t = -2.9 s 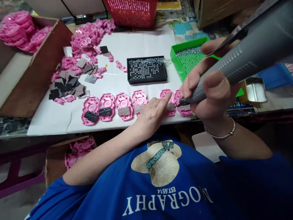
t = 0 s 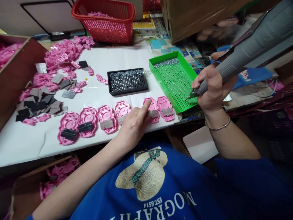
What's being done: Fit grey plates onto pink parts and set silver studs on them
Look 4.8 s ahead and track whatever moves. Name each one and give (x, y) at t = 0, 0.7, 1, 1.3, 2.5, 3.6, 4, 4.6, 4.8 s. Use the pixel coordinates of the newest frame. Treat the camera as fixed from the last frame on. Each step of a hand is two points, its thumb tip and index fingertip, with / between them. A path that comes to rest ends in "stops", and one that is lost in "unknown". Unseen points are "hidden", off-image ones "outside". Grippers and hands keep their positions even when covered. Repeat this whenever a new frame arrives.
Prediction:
grey electric screwdriver: (247, 51) (219, 77) (182, 81) (175, 81) (250, 49) (232, 58) (246, 47) (244, 46) (226, 63)
left hand: (148, 117)/(152, 101) (147, 117)/(149, 97) (147, 117)/(147, 95) (146, 117)/(147, 96) (147, 116)/(151, 97) (148, 116)/(146, 93) (149, 116)/(148, 92) (149, 116)/(147, 93) (148, 117)/(144, 92)
right hand: (205, 73)/(212, 63) (229, 56)/(223, 37) (159, 94)/(161, 74) (158, 93)/(156, 76) (213, 60)/(222, 44) (209, 57)/(218, 35) (204, 65)/(214, 54) (208, 64)/(211, 54) (217, 51)/(224, 35)

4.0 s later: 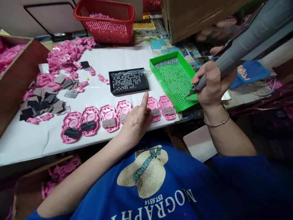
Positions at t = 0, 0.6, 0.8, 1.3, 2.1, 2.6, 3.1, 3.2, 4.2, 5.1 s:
grey electric screwdriver: (244, 46) (242, 45) (224, 62) (171, 67) (167, 69) (166, 69) (165, 69) (164, 68) (165, 67) (165, 57)
left hand: (150, 115)/(149, 91) (149, 115)/(148, 92) (149, 116)/(145, 91) (150, 115)/(140, 88) (150, 115)/(139, 88) (149, 116)/(138, 88) (150, 116)/(138, 87) (149, 116)/(138, 87) (149, 116)/(139, 88) (150, 115)/(144, 91)
right hand: (204, 64)/(213, 53) (207, 63)/(210, 53) (216, 50)/(222, 35) (148, 87)/(149, 66) (146, 91)/(145, 72) (146, 91)/(145, 70) (142, 91)/(142, 78) (142, 92)/(141, 77) (139, 90)/(140, 75) (133, 94)/(135, 81)

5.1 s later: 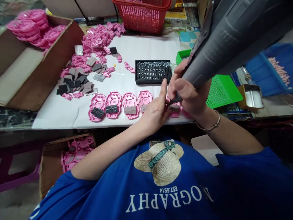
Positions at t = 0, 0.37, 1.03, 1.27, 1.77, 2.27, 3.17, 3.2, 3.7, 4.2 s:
grey electric screwdriver: (224, 44) outside outside outside outside outside outside outside outside outside
left hand: (171, 109)/(170, 83) (169, 109)/(173, 84) (176, 109)/(176, 109) (174, 109)/(177, 106) (170, 109)/(175, 86) (169, 111)/(173, 84) (172, 111)/(177, 86) (172, 111)/(178, 86) (172, 110)/(178, 86) (170, 110)/(174, 84)
right hand: (172, 82)/(173, 70) (262, 51)/(273, 27) (256, 63)/(262, 56) (254, 66)/(261, 55) (255, 66)/(266, 55) unknown

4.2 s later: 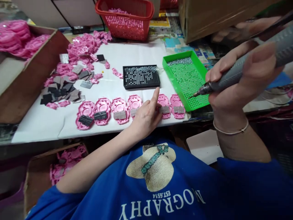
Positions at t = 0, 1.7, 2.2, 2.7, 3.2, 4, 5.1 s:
grey electric screwdriver: (250, 65) (241, 61) (241, 68) (241, 73) (278, 49) (251, 65) (226, 77)
pink plastic part with grey plate: (164, 106) (162, 107) (174, 101) stops
pink plastic part with grey plate: (135, 106) (135, 106) (135, 106) (140, 108) (159, 107) stops
left hand: (159, 113)/(159, 88) (157, 113)/(157, 87) (164, 108)/(168, 85) (142, 117)/(144, 97) (160, 116)/(164, 108) (156, 116)/(160, 113) (158, 117)/(161, 113)
right hand: (250, 53)/(242, 45) (221, 66)/(213, 42) unknown

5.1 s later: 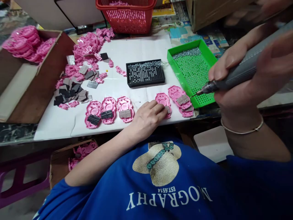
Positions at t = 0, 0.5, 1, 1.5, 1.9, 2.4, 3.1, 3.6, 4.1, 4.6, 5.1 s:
grey electric screwdriver: (250, 66) (221, 55) (216, 54) (233, 34) (225, 24) hidden outside outside (232, 72) (207, 68) (212, 66)
left hand: (163, 114)/(167, 110) (164, 114)/(167, 110) (165, 114)/(167, 112) (165, 114)/(169, 112) (165, 114)/(167, 113) (161, 113)/(168, 110) (164, 112)/(169, 109) (165, 112)/(169, 107) (161, 110)/(167, 103) stops
right hand: (267, 44)/(253, 28) (191, 76)/(189, 57) (179, 82)/(181, 62) (178, 81)/(178, 62) (170, 87)/(168, 74) (264, 34)/(271, 11) (252, 53)/(256, 44) (273, 41)/(292, 20) (210, 73)/(205, 54) (183, 81)/(183, 65) (179, 90)/(177, 69)

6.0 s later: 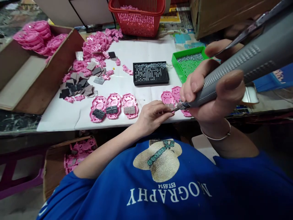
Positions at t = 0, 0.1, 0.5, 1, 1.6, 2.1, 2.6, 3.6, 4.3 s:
grey electric screwdriver: (240, 66) (239, 66) (236, 69) (227, 65) (224, 69) outside outside (236, 67) (210, 67)
left hand: (173, 114)/(171, 113) (173, 114)/(172, 114) (172, 115)/(173, 114) (168, 110)/(170, 105) (168, 109)/(169, 108) (167, 110)/(170, 107) (168, 110)/(170, 107) (163, 111)/(166, 92) (164, 111)/(168, 97)

